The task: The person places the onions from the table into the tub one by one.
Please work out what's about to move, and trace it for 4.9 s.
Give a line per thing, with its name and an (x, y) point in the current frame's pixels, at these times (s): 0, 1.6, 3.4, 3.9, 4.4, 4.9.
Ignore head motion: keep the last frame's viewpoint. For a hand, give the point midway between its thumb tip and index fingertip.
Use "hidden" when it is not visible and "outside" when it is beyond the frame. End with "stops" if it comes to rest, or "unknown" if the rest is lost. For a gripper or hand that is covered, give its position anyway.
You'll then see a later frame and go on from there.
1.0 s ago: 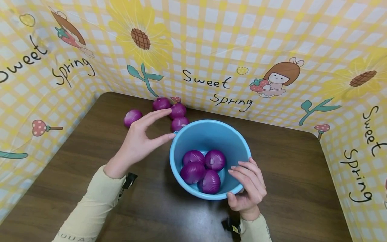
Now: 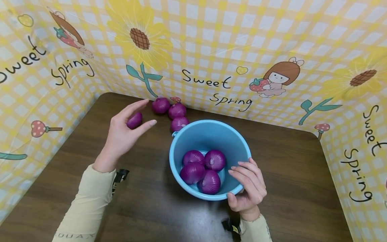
left hand: (146, 112) (132, 106) (133, 113) (133, 114) (133, 117) (133, 113)

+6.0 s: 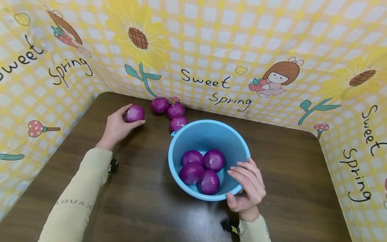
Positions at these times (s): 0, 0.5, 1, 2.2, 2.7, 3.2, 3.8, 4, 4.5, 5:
purple onion: (135, 114) (138, 115) (143, 114) (155, 115) (159, 115) (163, 117) (166, 117) (167, 118) (172, 120) (178, 123)
left hand: (133, 112) (136, 113) (142, 112) (153, 114) (158, 115) (161, 117) (165, 117) (166, 118) (170, 120) (176, 124)

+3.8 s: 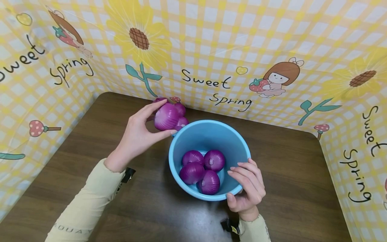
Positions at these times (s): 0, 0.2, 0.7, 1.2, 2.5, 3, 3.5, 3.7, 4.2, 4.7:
purple onion: (167, 117) (168, 118) (172, 120) (179, 123) (196, 137) (200, 141) (204, 144) (206, 144) (209, 147) (206, 149)
left hand: (165, 117) (167, 118) (171, 120) (177, 124) (194, 139) (198, 143) (202, 145) (204, 146) (208, 148) (203, 145)

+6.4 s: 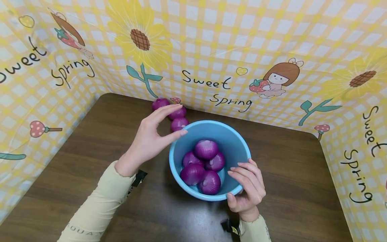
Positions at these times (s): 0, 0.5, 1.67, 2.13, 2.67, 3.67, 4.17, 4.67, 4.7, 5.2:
left hand: (177, 120) (171, 115) (166, 109) (169, 112) (170, 115) (173, 121) (173, 122) stops

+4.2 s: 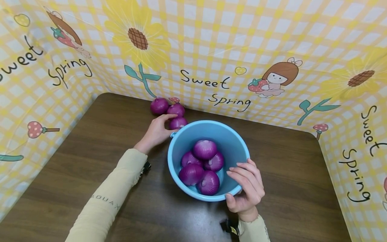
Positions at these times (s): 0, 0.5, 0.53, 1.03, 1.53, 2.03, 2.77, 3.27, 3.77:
purple onion: (178, 124) (178, 125) (178, 125) (178, 125) (177, 126) (175, 126) (171, 127) (168, 127) (166, 125)
left hand: (172, 122) (173, 125) (173, 125) (173, 125) (172, 126) (169, 125) (165, 126) (162, 126) (160, 124)

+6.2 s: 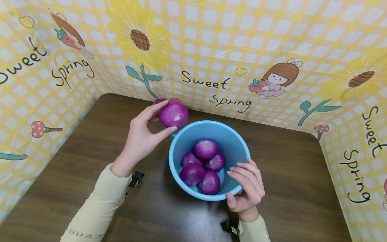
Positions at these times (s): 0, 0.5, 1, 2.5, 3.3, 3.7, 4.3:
purple onion: (174, 116) (179, 118) (186, 123) (201, 136) (207, 144) (209, 146) (223, 165)
left hand: (166, 116) (172, 120) (178, 125) (193, 138) (199, 145) (200, 147) (198, 141)

